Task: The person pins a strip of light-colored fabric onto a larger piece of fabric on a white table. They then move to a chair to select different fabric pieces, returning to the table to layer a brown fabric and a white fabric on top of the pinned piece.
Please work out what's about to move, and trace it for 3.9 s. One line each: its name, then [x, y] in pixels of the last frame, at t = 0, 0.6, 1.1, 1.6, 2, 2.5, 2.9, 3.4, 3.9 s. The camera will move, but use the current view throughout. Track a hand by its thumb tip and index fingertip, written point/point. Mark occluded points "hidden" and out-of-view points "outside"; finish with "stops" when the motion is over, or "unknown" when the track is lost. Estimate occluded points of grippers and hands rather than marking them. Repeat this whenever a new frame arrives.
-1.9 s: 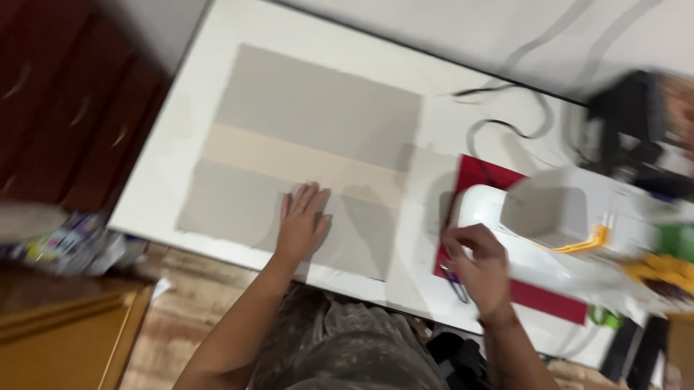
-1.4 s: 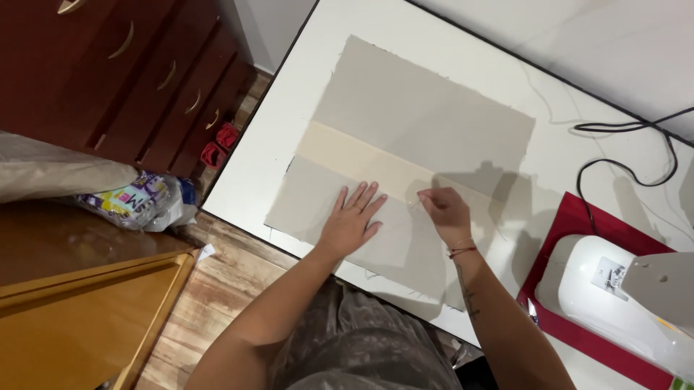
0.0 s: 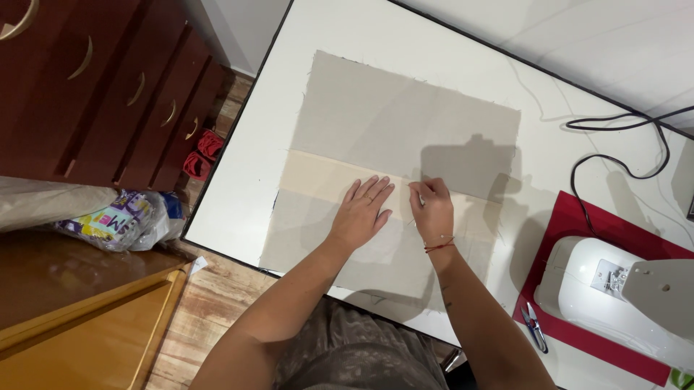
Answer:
sewing pin with black head: hidden hidden hidden [418, 219] [418, 219] [416, 218] [403, 217] [397, 218] [394, 217]
left hand: [389, 212]/[393, 186] [390, 209]/[392, 185] [389, 208]/[395, 188] [387, 209]/[392, 187] [334, 192]/[330, 162] [388, 244]/[399, 220] [386, 247]/[394, 226] [382, 240]/[388, 217] [385, 240]/[392, 219]
right hand: [415, 188]/[413, 187] [410, 187]/[410, 188] [407, 187]/[404, 185] [427, 183]/[432, 172] [427, 199]/[427, 191] [420, 208]/[420, 203] [413, 220]/[409, 217] [408, 217]/[404, 217] [402, 218]/[398, 217]

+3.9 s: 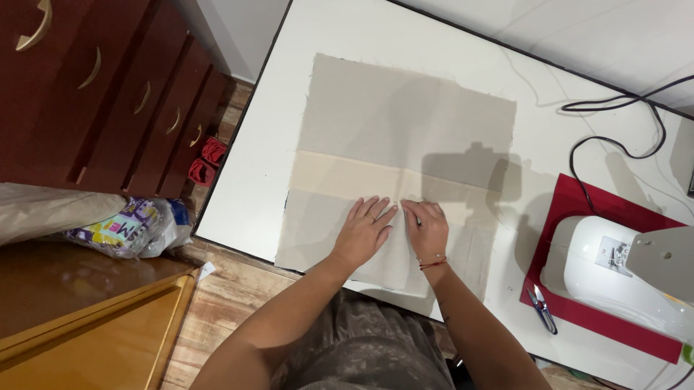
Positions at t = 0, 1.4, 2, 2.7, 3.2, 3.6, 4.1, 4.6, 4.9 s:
grey fabric panel with cream strip: [395, 190] [395, 190] [395, 170] [392, 161] [392, 159] [393, 163] stops
sewing pin with black head: [398, 206] [402, 191] stops
sewing pin with red head: hidden [435, 183] [433, 174] [312, 134] stops
left hand: [390, 228]/[396, 208] [317, 158]/[310, 138] [307, 147]/[300, 139] [303, 135]/[301, 136] [307, 134]/[301, 139] [306, 134]/[301, 139] [306, 136]/[302, 139] [308, 145]/[307, 141] [307, 147]/[306, 138]
right hand: [405, 206]/[402, 205] [440, 189]/[439, 182] [434, 179]/[435, 174] [320, 136]/[317, 128] [323, 137]/[320, 129] [321, 134]/[319, 126] [320, 136]/[318, 127] [319, 130]/[323, 118] [318, 130]/[326, 117]

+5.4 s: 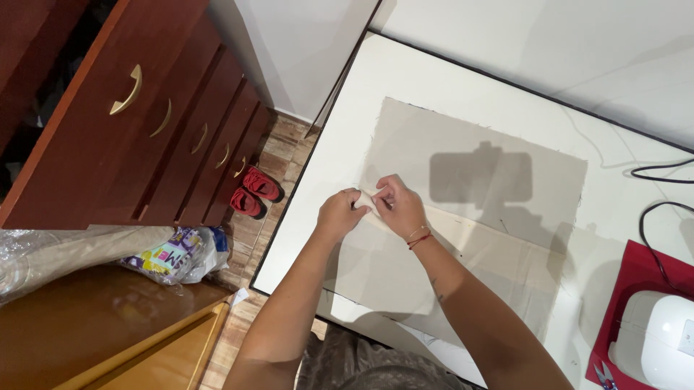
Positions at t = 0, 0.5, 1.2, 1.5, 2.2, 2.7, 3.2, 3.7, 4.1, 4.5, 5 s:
grey fabric panel with cream strip: [455, 235] [462, 233] [462, 233] [462, 233] [443, 228] [441, 225] [440, 225] [464, 230] [463, 227] [465, 229] [470, 227]
sewing pin with dark head: [503, 225] [503, 225] [502, 225] [501, 224] [566, 283] [559, 277] [557, 277] [554, 275] [549, 275] [555, 274] [558, 268]
left hand: [366, 210]/[364, 206] [405, 220]/[404, 190] [414, 214]/[396, 182] [470, 252]/[478, 243] [537, 266]/[561, 263] [531, 263]/[548, 260] [531, 262]/[542, 263] [545, 258]/[554, 264] [550, 258]/[557, 265] [549, 259]/[555, 268] [548, 236]/[587, 225]
right hand: [375, 201]/[380, 189] [462, 233]/[471, 214] [509, 232]/[525, 219] [503, 224]/[509, 225] [572, 288]/[575, 287] [562, 282]/[565, 284] [560, 280]/[561, 281] [558, 277]/[562, 284] [554, 281]/[557, 282] [563, 279]/[566, 281] [547, 284]/[563, 273]

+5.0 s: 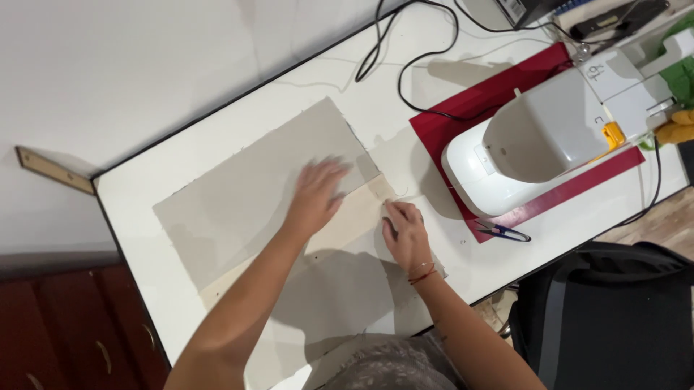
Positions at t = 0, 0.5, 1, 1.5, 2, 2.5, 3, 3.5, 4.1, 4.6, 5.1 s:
straight sewing pin: hidden hidden hidden [689, 138] [502, 203] [394, 241] [341, 294] [300, 340] [300, 345] [299, 344] [293, 353]
left hand: [343, 197]/[349, 168] [244, 289]/[211, 276] [353, 296]/[328, 268] [399, 296]/[378, 269] [428, 318]/[414, 290] [342, 344]/[321, 323] [309, 379]/[298, 361] [306, 380]/[299, 361] [297, 388]/[286, 369] [292, 389]/[277, 370] [297, 387]/[286, 367]
right hand: [385, 222]/[387, 203] [359, 221]/[369, 186] [652, 178]/[658, 186] outside outside [388, 254]/[387, 245] [336, 304]/[336, 299] [295, 351]/[293, 349] [295, 355]/[293, 357] [295, 351]/[293, 354] [286, 362]/[281, 364]

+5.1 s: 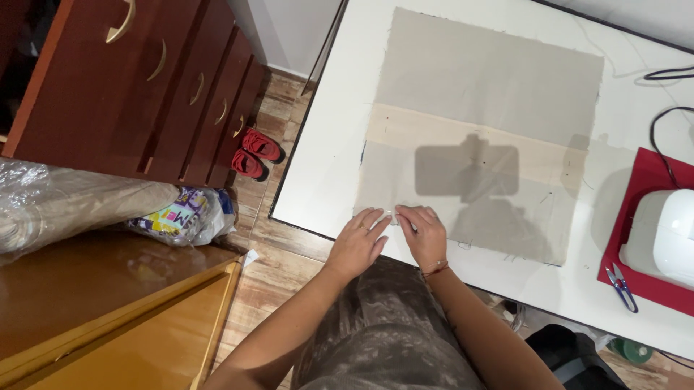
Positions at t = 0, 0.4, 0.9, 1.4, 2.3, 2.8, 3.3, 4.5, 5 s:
straight sewing pin: [545, 198] [545, 198] [549, 200] [552, 202] [558, 251] [558, 251] [552, 252] hidden hidden
left hand: [386, 237]/[391, 217] [378, 238]/[381, 219] [373, 221]/[374, 204] [492, 267]/[500, 245] [520, 282]/[533, 261] [523, 282]/[534, 261] [530, 274]/[536, 254] [556, 252]/[572, 238] [568, 261]/[586, 232]
right hand: [397, 214]/[395, 210] [401, 227]/[398, 217] [546, 240]/[552, 231] [549, 204]/[550, 199] [559, 254]/[549, 251] [560, 255]/[552, 251] [553, 253]/[547, 250] [584, 297]/[584, 286] outside

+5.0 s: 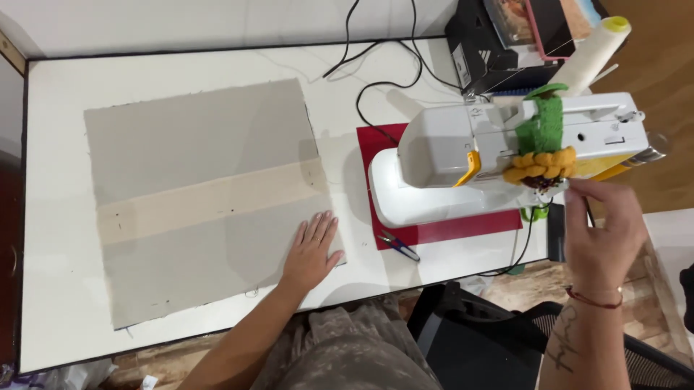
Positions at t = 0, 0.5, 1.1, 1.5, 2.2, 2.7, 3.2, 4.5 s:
grey fabric panel with cream strip: [214, 199] [214, 199] [214, 199] [214, 199] [232, 205] [224, 201] [217, 199] [207, 195]
straight sewing pin: hidden [530, 188] [541, 198] [363, 171] [173, 143] [143, 117] [140, 115] [146, 120]
left hand: [342, 250]/[336, 220] [342, 251]/[336, 219] [347, 265]/[342, 231] [248, 222]/[235, 195] [139, 125]/[135, 115] [142, 126]/[141, 116] [132, 119]/[136, 114] [124, 119]/[135, 115]
right hand: [574, 188]/[574, 181] [531, 186]/[540, 193] [548, 188]/[550, 192] [427, 219]/[437, 201] [172, 141]/[178, 143] [148, 116]/[152, 115] stops

